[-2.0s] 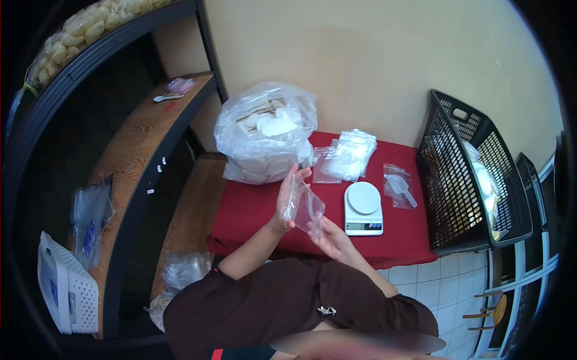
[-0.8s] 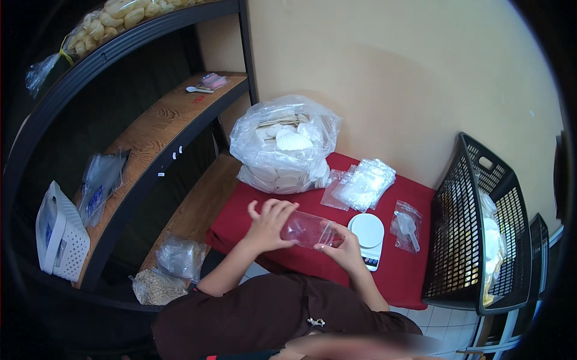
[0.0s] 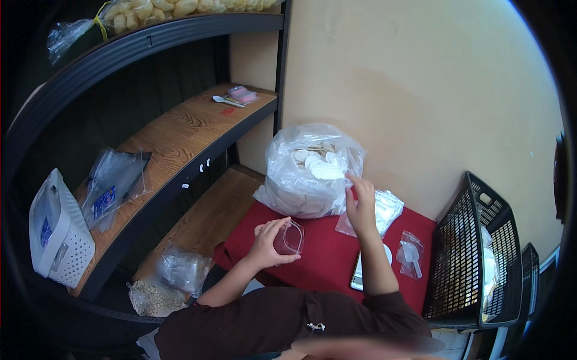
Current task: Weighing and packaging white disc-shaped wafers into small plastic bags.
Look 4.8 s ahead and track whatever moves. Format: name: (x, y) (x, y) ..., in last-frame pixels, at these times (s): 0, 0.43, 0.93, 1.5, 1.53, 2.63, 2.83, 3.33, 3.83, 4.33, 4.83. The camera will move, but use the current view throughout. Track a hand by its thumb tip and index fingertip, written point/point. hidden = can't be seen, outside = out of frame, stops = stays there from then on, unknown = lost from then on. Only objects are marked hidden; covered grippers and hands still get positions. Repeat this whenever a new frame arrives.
small clear zip bag: (289, 238) (285, 227) (299, 210) (280, 220) (278, 221) (259, 233) (279, 220) (322, 227) (318, 224) (279, 234) (262, 234)
white round wafer: (328, 171) (326, 169) (319, 198) (273, 227) (271, 227) (252, 240) (268, 226) (312, 230) hidden hidden hidden
white round wafer: hidden hidden hidden hidden hidden (324, 156) (333, 180) (338, 217) (311, 232) (270, 238) (254, 237)
left hand: (298, 258)/(290, 219) (295, 246)/(284, 204) (311, 229)/(291, 185) (293, 237)/(272, 194) (291, 237)/(272, 196) (272, 249)/(254, 212) (289, 237)/(270, 198) (333, 241)/(318, 195) (328, 240)/(310, 199) (287, 249)/(275, 214) (270, 250)/(259, 215)
right hand: (349, 189)/(349, 177) (339, 174)/(345, 166) (336, 204)/(337, 197) (323, 189)/(321, 183) (323, 182)/(321, 177) (334, 164)/(330, 155) (342, 184)/(347, 172) (346, 223)/(356, 212) (332, 233)/(335, 223) (335, 172)/(331, 169) (318, 159)/(313, 162)

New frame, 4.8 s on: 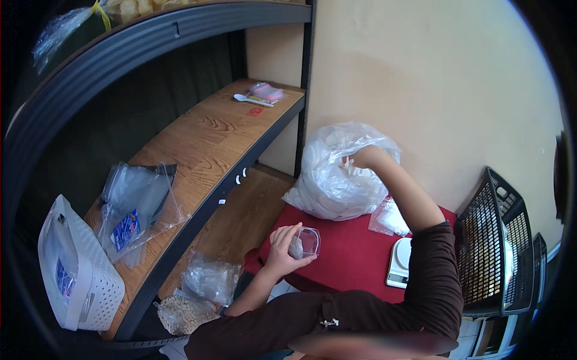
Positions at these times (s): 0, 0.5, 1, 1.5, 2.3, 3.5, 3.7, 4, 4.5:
small clear zip bag: (305, 243) (309, 236) (348, 228) (351, 239) (327, 241) (323, 251) (320, 248) (315, 245) (349, 251)
white round wafer: (296, 247) (304, 241) (350, 235) hidden hidden hidden hidden hidden hidden
white round wafer: hidden (376, 155) (377, 224) (373, 241) (332, 249) (312, 251) (311, 247) (318, 248) (358, 261)
white round wafer: hidden hidden hidden hidden hidden hidden (374, 153) (403, 174) (448, 260)
left hand: (313, 257)/(300, 224) (322, 251)/(307, 217) (368, 244)/(352, 205) (371, 256)/(359, 214) (349, 255)/(327, 221) (326, 266)/(318, 229) (325, 263)/(316, 226) (314, 240)/(318, 216) (364, 254)/(368, 232)
right hand: (351, 159)/(345, 162) (384, 165)/(385, 158) (387, 230)/(396, 220) (383, 240)/(387, 229) (356, 252)/(342, 243) (375, 157)/(375, 155) (386, 159)/(389, 159) (418, 183)/(416, 183) (449, 267)/(445, 265)

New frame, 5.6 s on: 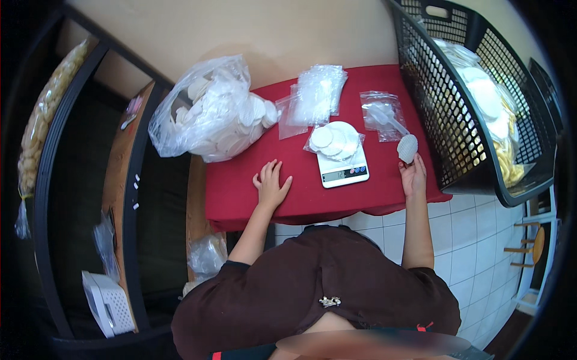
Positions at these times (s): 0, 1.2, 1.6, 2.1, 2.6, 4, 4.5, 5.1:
small clear zip bag: (334, 141) (339, 139) (356, 119) (409, 63) (406, 38) hidden hidden hidden
small clear zip bag: hidden hidden hidden hidden hidden (276, 145) (261, 169) (268, 168)
white round wafer: hidden (381, 118) (395, 69) (479, 2) hidden (304, 124) (303, 158) (291, 130)
left hand: (290, 179)/(279, 162) (295, 179)/(286, 163) (296, 182)/(289, 165) (297, 181)/(289, 164) (298, 184)/(292, 166) (269, 172)/(281, 155) (220, 170)/(264, 133) (294, 194)/(269, 140)

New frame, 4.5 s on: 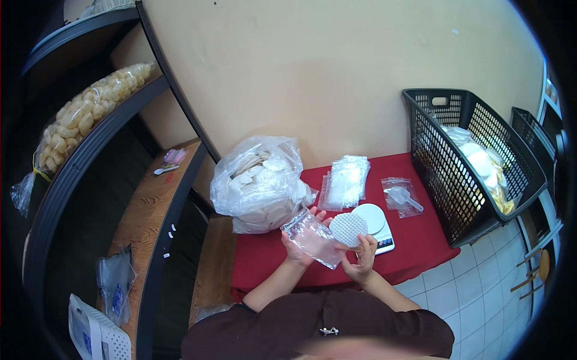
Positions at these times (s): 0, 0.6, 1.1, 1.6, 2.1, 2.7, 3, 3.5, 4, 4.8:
small clear zip bag: (313, 238) (325, 235) (319, 244) (307, 240) (305, 239) (287, 243) (280, 250) (278, 247) (263, 251) (254, 264)
white round wafer: (348, 229) (352, 203) (337, 210) (329, 224) (312, 233) hidden hidden hidden (257, 257) (247, 270)
left hand: (280, 234)/(315, 208) (341, 259)/(328, 211) (339, 260)/(317, 219) (330, 258)/(303, 218) (325, 257)/(300, 215) (309, 259)/(282, 219) (302, 262)/(274, 226) (294, 261)/(277, 229) (277, 266)/(258, 231) (266, 281)/(248, 243)
right hand: (342, 254)/(359, 235) (338, 245)/(366, 208) (330, 247)/(349, 211) (344, 239)/(345, 222) (322, 245)/(319, 228) (297, 248)/(293, 241) (289, 252)/(284, 244) (282, 256)/(283, 240) (258, 173)/(255, 168) (265, 151)/(263, 148)

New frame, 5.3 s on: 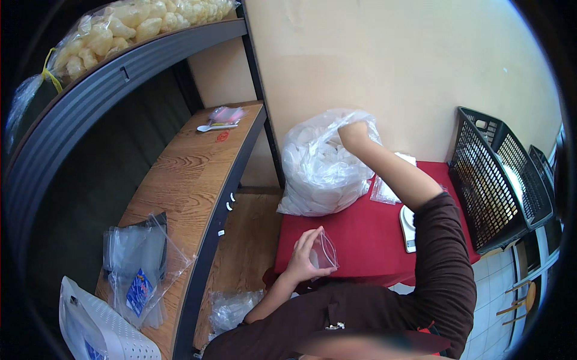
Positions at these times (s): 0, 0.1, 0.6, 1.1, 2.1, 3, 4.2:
small clear zip bag: (323, 252) (319, 247) (324, 219) (328, 221) (326, 249) (378, 223) (393, 240)
white round wafer: hidden hidden (346, 202) (319, 231) (323, 254) (369, 234) hidden
white round wafer: hidden hidden hidden hidden hidden (394, 215) (392, 248)
left hand: (334, 271)/(322, 228) (332, 265)/(315, 224) (340, 234)/(315, 192) (342, 237)/(318, 196) (339, 267)/(320, 227) (387, 239)/(368, 200) (400, 254)/(391, 219)
right hand: (347, 132)/(345, 128) (347, 140)/(345, 137) (353, 212)/(360, 208) (346, 223)/(350, 214) (350, 141)/(357, 136) (409, 214)/(410, 211) (399, 246)/(394, 241)

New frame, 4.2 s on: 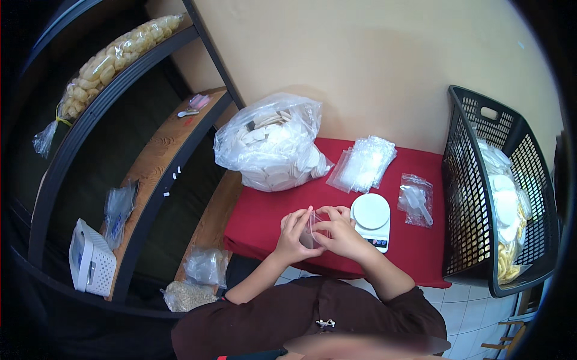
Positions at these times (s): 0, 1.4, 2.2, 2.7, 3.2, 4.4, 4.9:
small clear zip bag: (312, 230) (270, 228) (266, 219) (292, 205) (301, 208) (310, 219) (376, 213)
white round wafer: (307, 238) (253, 228) (249, 226) (276, 215) hidden hidden hidden
white round wafer: hidden hidden (284, 152) (307, 205) (303, 207) (303, 224) (371, 209)
left hand: (322, 248)/(310, 208) (265, 244)/(259, 204) (269, 235)/(244, 197) (297, 229)/(276, 183) (306, 230)/(287, 181) (310, 239)/(304, 196) (311, 238)/(302, 197)
right hand: (315, 239)/(314, 232) (251, 128)/(257, 122) (293, 178)/(281, 161) (315, 227)/(309, 205) (304, 222)/(299, 200) (300, 227)/(304, 215) (387, 224)/(400, 212)

